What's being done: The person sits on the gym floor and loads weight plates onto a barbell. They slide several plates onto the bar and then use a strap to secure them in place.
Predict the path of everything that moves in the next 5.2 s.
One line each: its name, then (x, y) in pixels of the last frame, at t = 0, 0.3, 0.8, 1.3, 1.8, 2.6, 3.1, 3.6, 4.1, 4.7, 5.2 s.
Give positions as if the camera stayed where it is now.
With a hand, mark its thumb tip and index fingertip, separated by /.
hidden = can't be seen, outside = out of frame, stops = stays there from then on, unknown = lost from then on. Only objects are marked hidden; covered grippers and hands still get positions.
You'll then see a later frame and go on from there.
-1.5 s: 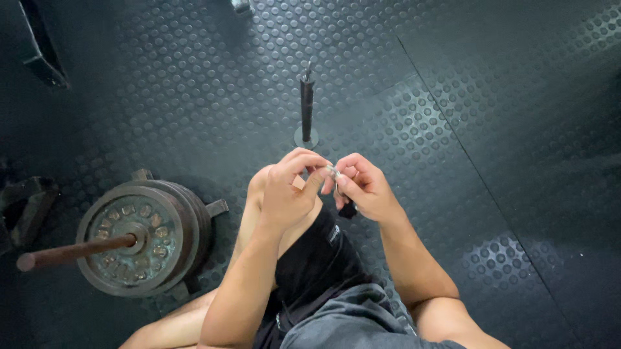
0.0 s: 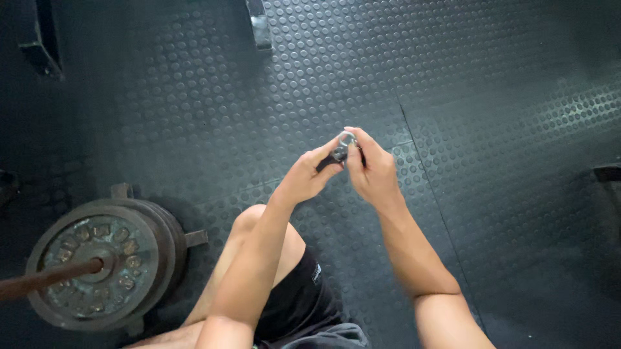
black metal loading pin: (332, 158) (331, 156) (334, 161) (332, 164) (335, 211) (197, 348) outside outside outside outside outside
black strap with silver carabiner: (351, 145) (347, 153) (369, 170) (365, 169) (363, 211) (245, 313) outside outside outside outside outside
left hand: (344, 173)/(345, 139) (344, 172)/(344, 140) (345, 176)/(351, 150) (344, 175)/(350, 151) (344, 231)/(348, 207) outside/(208, 323) outside outside outside outside outside
right hand: (357, 152)/(350, 137) (351, 158)/(345, 139) (362, 171)/(360, 166) (355, 172)/(361, 160) (362, 222)/(364, 218) (246, 341)/(245, 310) outside outside outside outside outside

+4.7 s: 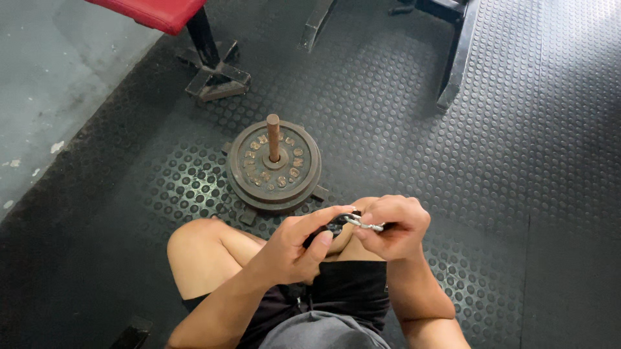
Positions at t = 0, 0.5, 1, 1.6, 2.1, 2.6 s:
black metal loading pin: (327, 231) (340, 232) (416, 248) (548, 286) outside (421, 151)
black strap with silver carabiner: (369, 225) (383, 229) (457, 257) (590, 309) outside (452, 141)
left hand: (330, 238)/(354, 211) (343, 242)/(366, 219) (417, 262)/(445, 244) (540, 298)/(575, 288) outside (447, 101)/(456, 79)
right hand: (357, 240)/(363, 221) (374, 242)/(389, 219) (452, 268)/(448, 262) (581, 314)/(574, 305) outside (476, 236)/(472, 240)

